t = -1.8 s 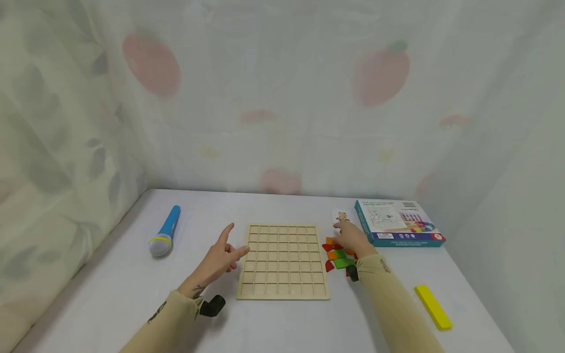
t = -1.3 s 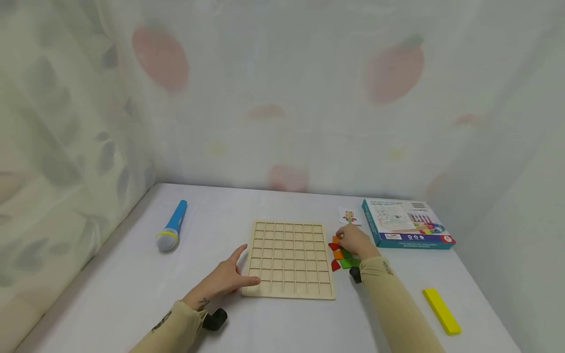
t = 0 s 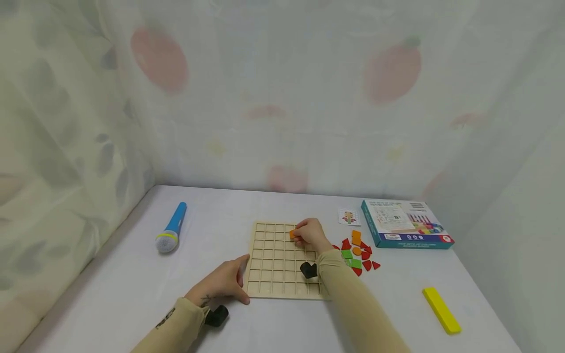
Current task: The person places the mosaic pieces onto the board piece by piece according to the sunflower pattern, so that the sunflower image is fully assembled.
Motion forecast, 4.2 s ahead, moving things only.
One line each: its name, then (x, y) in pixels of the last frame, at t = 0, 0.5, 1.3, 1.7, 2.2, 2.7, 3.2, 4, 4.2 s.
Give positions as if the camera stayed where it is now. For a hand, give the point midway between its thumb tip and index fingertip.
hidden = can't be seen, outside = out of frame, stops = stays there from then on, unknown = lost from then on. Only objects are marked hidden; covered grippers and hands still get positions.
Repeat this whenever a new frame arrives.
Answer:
red triangle tile: (346, 241) (346, 241) hidden hidden (316, 226) (283, 235) stops
right hand: (287, 232) (284, 233) (339, 235) (340, 244) (310, 230) (277, 233) (273, 234) (273, 233) (286, 221)

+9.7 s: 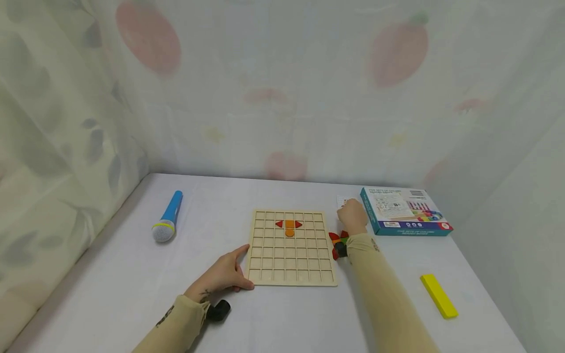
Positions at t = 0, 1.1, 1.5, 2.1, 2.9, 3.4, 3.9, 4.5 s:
orange square tile: hidden (291, 222) (278, 232) stops
orange square tile: (354, 231) (354, 231) (354, 231) (354, 231) hidden hidden (312, 226) (300, 233)
right hand: (337, 215) (286, 219) (273, 228) (274, 230) (338, 222) (349, 232) (308, 222) (294, 231)

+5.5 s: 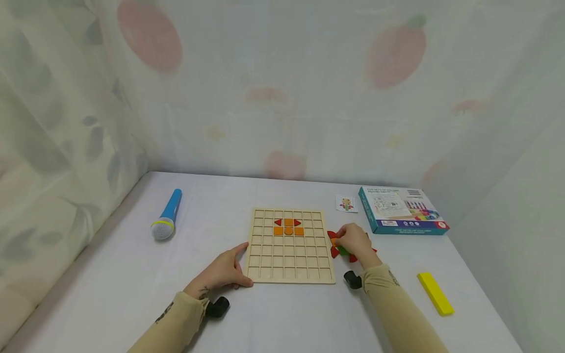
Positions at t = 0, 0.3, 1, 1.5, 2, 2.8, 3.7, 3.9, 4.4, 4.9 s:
orange square tile: (335, 241) (334, 241) (337, 241) (291, 239) stops
red triangle tile: (365, 236) (365, 236) (365, 236) (365, 236) (365, 236) hidden (350, 225) (323, 220) (300, 239) (299, 239)
right hand: (330, 242) (329, 244) (331, 243) (287, 239) (282, 239) (351, 228) (344, 231) (318, 225) (295, 241) (293, 240)

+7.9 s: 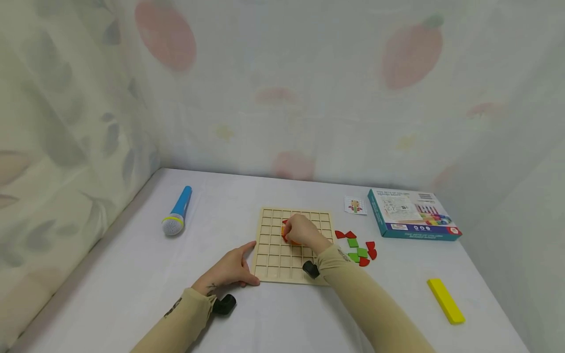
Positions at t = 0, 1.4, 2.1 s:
right hand: (280, 239) (278, 242) (288, 228)

